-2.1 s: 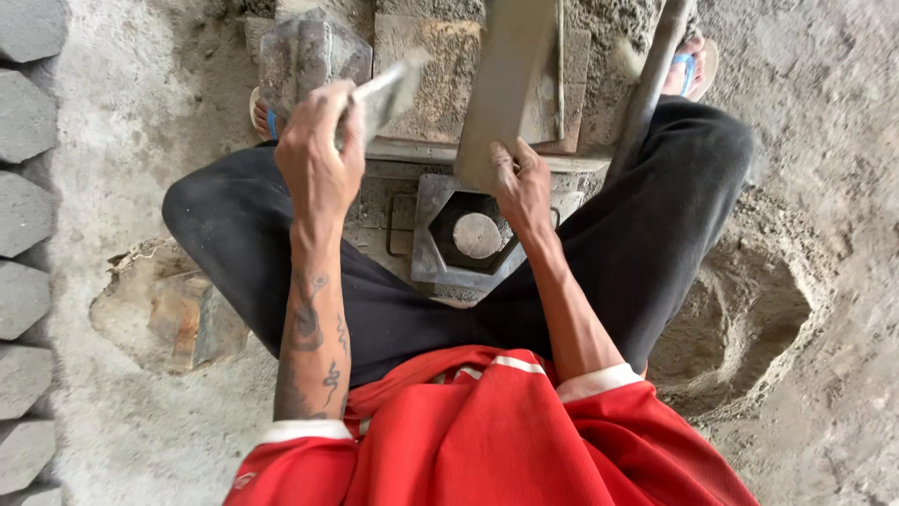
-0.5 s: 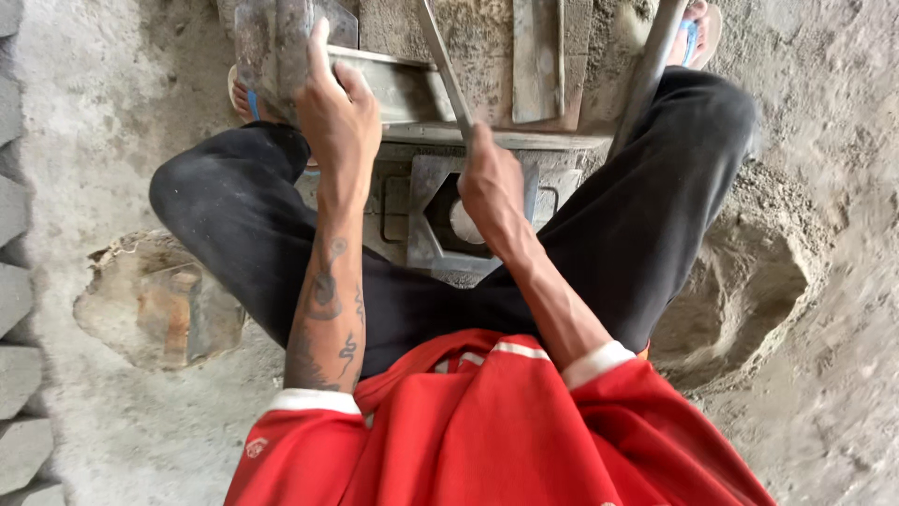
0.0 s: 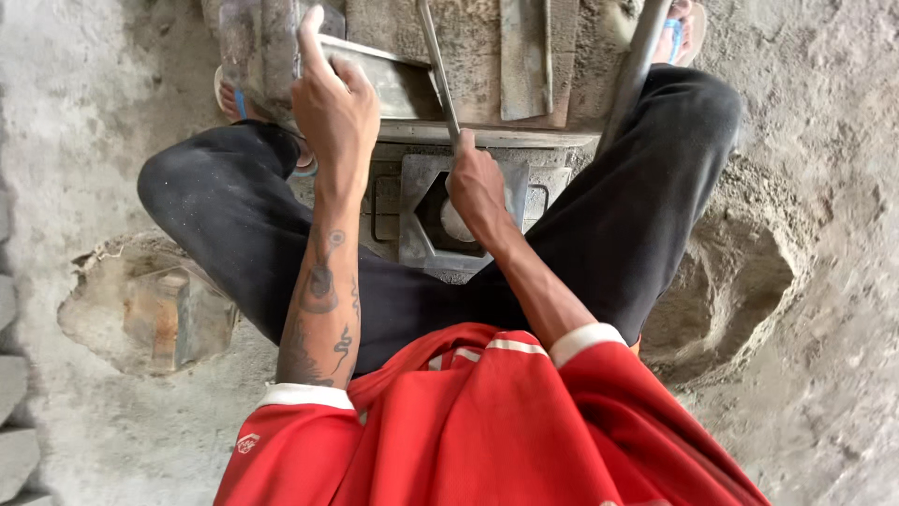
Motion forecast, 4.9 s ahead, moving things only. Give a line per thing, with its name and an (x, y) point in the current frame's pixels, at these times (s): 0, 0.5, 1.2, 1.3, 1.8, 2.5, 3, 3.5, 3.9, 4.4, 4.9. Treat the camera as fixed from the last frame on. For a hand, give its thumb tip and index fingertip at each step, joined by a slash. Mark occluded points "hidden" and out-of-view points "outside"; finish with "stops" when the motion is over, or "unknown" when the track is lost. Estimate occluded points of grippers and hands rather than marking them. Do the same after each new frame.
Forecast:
long flat metal scraper blade: (441, 77) (494, 73) (479, 77) (526, 67) (448, 95) (495, 64) (593, 61) (644, 80) (534, 105) (521, 63) (539, 28)
metal channel mould piece: (379, 82) (351, 55) (372, 46) (370, 44) (365, 43) (379, 13) (383, 12) (383, 28) stops
left hand: (331, 56)/(321, 10) (321, 39)/outside (321, 49)/(322, 26) (317, 48)/(318, 23) (317, 47)/(317, 31) (353, 53)/(341, 18) (406, 72)/(400, 61) (502, 144)/(522, 110) (483, 154)/(515, 113) (488, 152)/(513, 108) (491, 149)/(516, 100)
right hand: (469, 151)/(458, 157) (503, 126)/(500, 134) (499, 135)/(492, 138) (520, 120)/(517, 119) (464, 146)/(460, 145) (495, 129)/(493, 124) (586, 110)/(577, 105) (652, 128)/(612, 107) (516, 163)/(551, 121) (522, 117)/(534, 83) (530, 92)/(557, 48)

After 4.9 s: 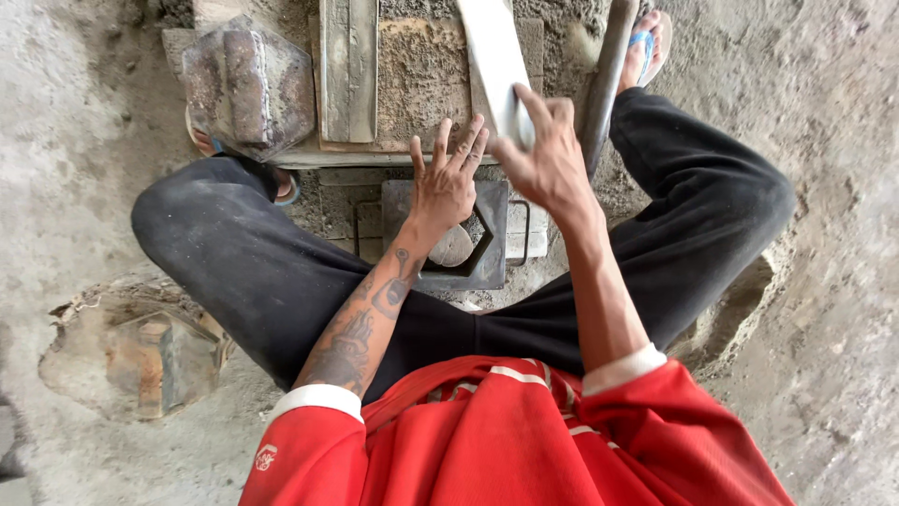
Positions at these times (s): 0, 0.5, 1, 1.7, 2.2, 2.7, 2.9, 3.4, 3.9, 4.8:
long flat metal scraper blade: (500, 70) (506, 82) (481, 103) (479, 64) (480, 66) (485, 50) (477, 109) (479, 55) (596, 96) (505, 134)
metal channel mould piece: (479, 77) (479, 77) (479, 77) (479, 77) (479, 77) (479, 77) (479, 77) (479, 77) (503, 60) (500, 42)
left hand: (466, 177)/(487, 130) (467, 192)/(484, 149) (482, 211)/(469, 211) (483, 215)/(471, 212) (481, 213)/(468, 216) (490, 212)/(473, 217) (493, 215)/(471, 165) (488, 208)/(476, 213) (480, 120)/(490, 128) (479, 205)/(482, 170)
right hand: (495, 135)/(520, 85) (478, 102)/(519, 50) (460, 118)/(490, 77) (449, 77)/(490, 46) (455, 78)/(493, 39) (464, 59)/(492, 19) (446, 128)/(487, 79) (463, 69)/(487, 29) (590, 100)/(599, 63) (471, 145)/(515, 92)

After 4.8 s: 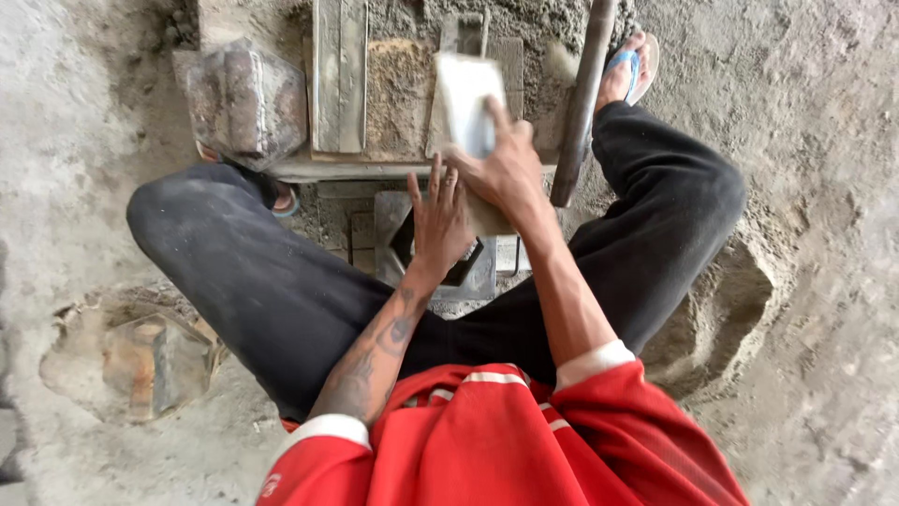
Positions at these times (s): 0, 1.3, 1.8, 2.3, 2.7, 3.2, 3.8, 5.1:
long flat metal scraper blade: (476, 138) (438, 97) (534, 111) (516, 175) (515, 153) (474, 126) (474, 134) (483, 107)
metal channel mould piece: (462, 49) (450, 13) (447, 68) (450, 70) (454, 63) (418, 104) stops
left hand: (460, 210)/(462, 176) (466, 187)/(449, 197) (455, 151)/(458, 159) (424, 145)/(437, 105) (454, 128)/(442, 91) (406, 170)/(405, 123) (406, 154)/(403, 131) (412, 147)/(388, 104)
right hand: (442, 147)/(487, 99) (414, 79)/(443, 56) (555, 81)/(501, 93) (491, 206)/(488, 201) (498, 195)/(497, 162) (463, 151)/(461, 173) (461, 150)/(462, 162) (468, 142)/(451, 174)

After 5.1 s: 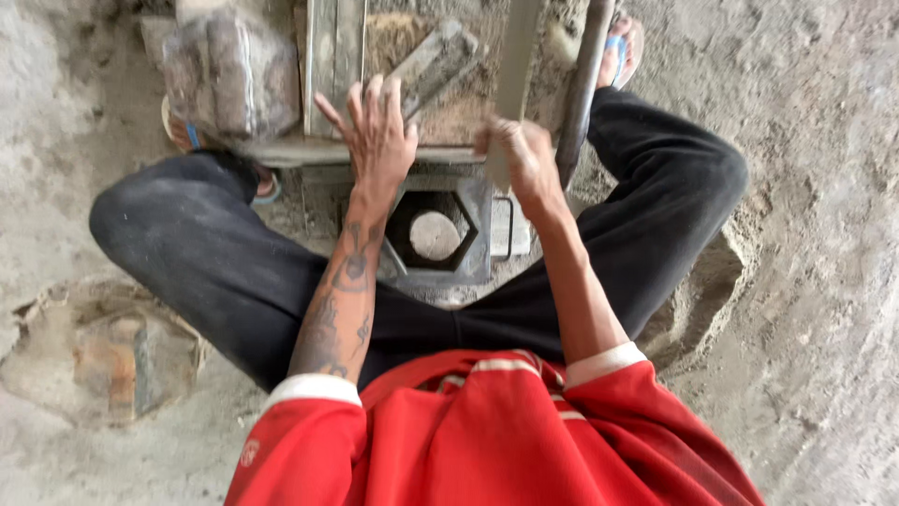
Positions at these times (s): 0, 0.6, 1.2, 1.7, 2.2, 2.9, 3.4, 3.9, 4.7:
long flat metal scraper blade: (514, 82) (546, 93) (514, 112) (504, 118) (493, 99) (519, 87) (532, 61) (503, 76) (528, 71)
left hand: (416, 125)/(394, 80) (433, 118)/(419, 91) (446, 103)/(427, 89) (437, 83)/(428, 57) (427, 77)/(419, 60) stops
right hand: (500, 118)/(475, 153) (518, 123)/(496, 150) (499, 159)/(486, 183) (487, 163)/(478, 179) (478, 149)/(469, 160) (490, 158)/(475, 158) (491, 137)/(483, 146) (480, 134)/(469, 159) (494, 140)/(478, 157)

